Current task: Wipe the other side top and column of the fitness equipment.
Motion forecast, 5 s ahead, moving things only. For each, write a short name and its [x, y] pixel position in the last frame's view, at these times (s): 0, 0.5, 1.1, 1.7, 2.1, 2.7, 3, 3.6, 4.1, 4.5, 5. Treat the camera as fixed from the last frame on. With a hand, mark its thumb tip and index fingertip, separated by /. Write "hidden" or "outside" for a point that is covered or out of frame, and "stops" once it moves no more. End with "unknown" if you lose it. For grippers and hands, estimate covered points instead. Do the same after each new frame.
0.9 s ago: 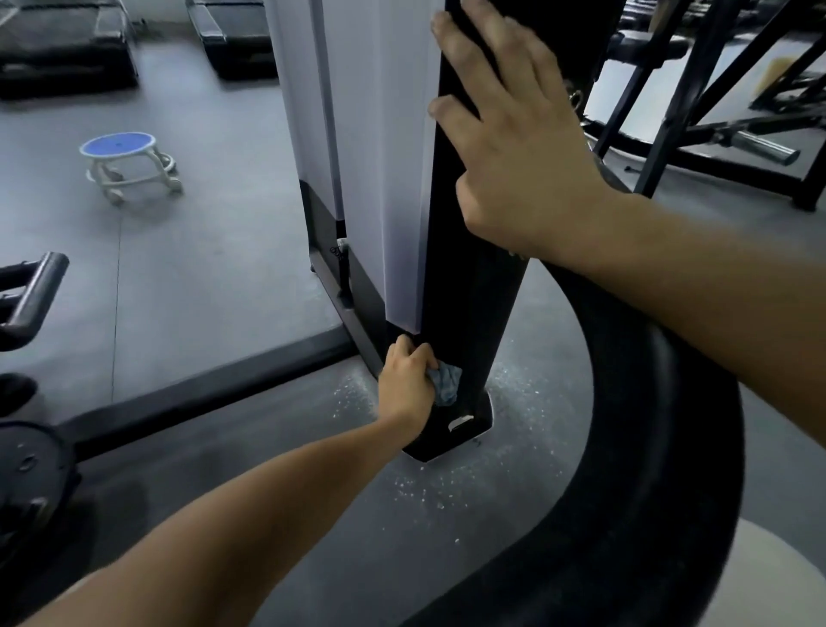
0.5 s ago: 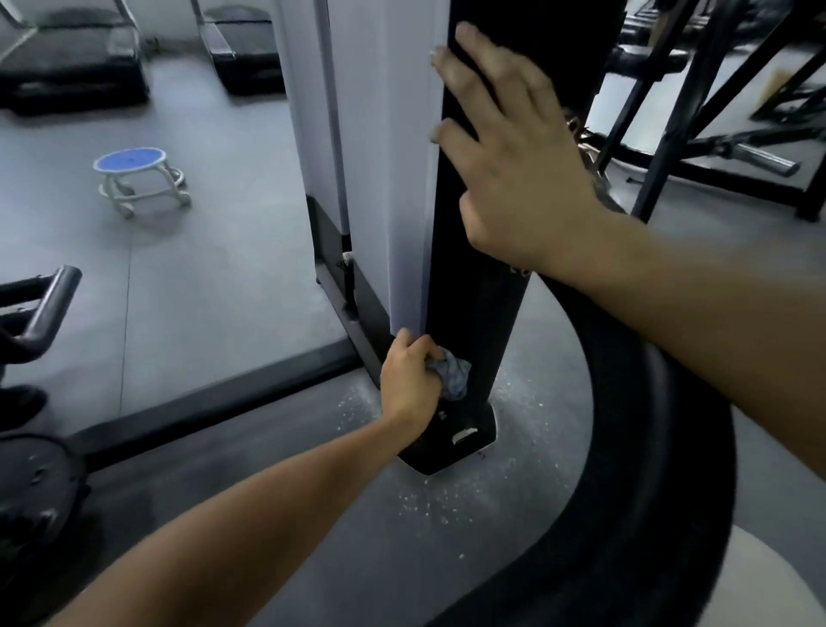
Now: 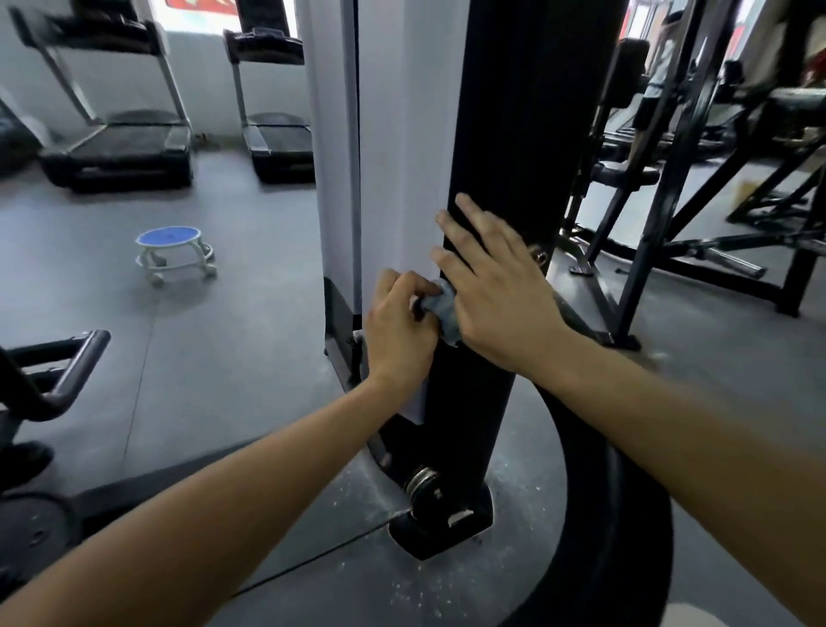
blue-gray rag: [441, 310] [413, 331] [396, 356] [407, 258] [437, 23] [443, 2] outside outside hidden hidden hidden
left hand: [424, 317]/[431, 301] [399, 335]/[394, 308] [365, 352]/[379, 299] [382, 284]/[390, 209] [399, 157]/[392, 44] outside outside outside unknown
right hand: [450, 283]/[446, 247] [445, 338]/[422, 326] [425, 368]/[414, 360] [436, 279]/[430, 269] [495, 34]/[485, 33] [494, 42]/[477, 10] outside outside unknown

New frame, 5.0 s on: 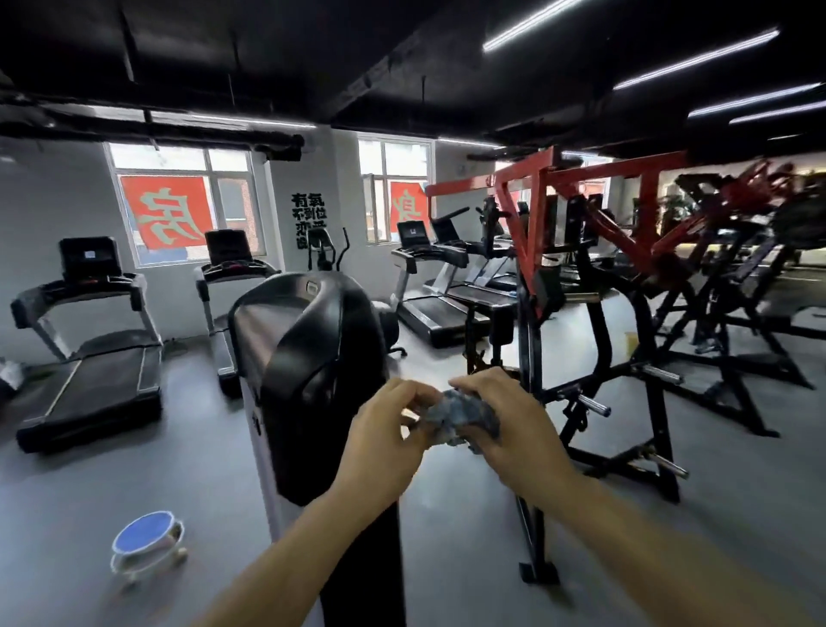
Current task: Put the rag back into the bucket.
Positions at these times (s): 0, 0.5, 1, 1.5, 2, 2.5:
blue-gray rag: [457, 416] [601, 447] [559, 435] [488, 386] [403, 376] [366, 375]
left hand: [431, 425]/[440, 406] [559, 432]/[584, 418] [538, 409]/[546, 408] [476, 380]/[473, 376] [414, 361]/[402, 369] [352, 383]/[351, 382]
right hand: [461, 428]/[453, 387] [615, 449]/[609, 433] [566, 421]/[562, 419] [490, 369]/[486, 370] [413, 364]/[411, 364] [374, 368]/[368, 369]

